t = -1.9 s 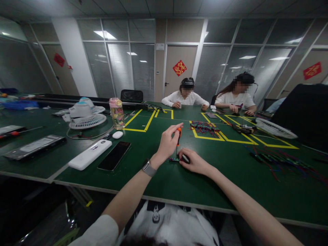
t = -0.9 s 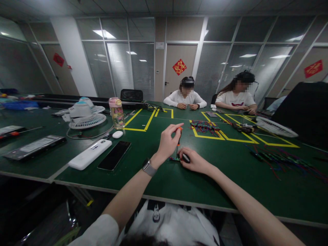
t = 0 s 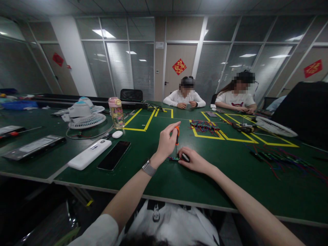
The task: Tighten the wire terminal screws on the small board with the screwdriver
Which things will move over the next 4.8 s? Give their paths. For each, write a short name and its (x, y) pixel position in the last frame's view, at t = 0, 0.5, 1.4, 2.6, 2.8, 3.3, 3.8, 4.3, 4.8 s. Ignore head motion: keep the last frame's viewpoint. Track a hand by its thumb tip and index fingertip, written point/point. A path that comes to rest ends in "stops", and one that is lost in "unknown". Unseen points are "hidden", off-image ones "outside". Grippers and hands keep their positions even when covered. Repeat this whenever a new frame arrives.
left hand: (176, 128)/(182, 123) (177, 129)/(183, 123) (179, 129)/(184, 125) (179, 128)/(185, 124) (182, 130)/(185, 127) (182, 130)/(184, 127) (180, 129)/(184, 126) stops

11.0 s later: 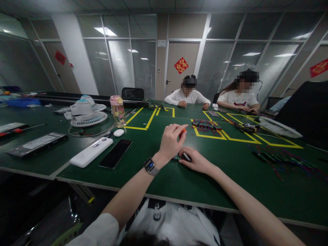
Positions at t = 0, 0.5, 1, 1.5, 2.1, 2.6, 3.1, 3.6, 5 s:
left hand: (185, 132)/(188, 126) (185, 131)/(188, 127) (185, 134)/(189, 126) (192, 141)/(196, 133) (190, 143)/(197, 135) (193, 145)/(197, 135) (193, 140)/(196, 133) (191, 140)/(195, 132) (184, 131)/(191, 128)

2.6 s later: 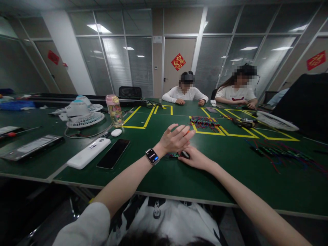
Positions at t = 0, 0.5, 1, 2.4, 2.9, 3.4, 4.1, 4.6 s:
left hand: (190, 142)/(194, 132) (191, 137)/(193, 130) (188, 138)/(192, 129) (181, 129)/(188, 125) (182, 129)/(186, 123) (184, 130)/(185, 124) (178, 127)/(183, 122) (181, 128)/(186, 123)

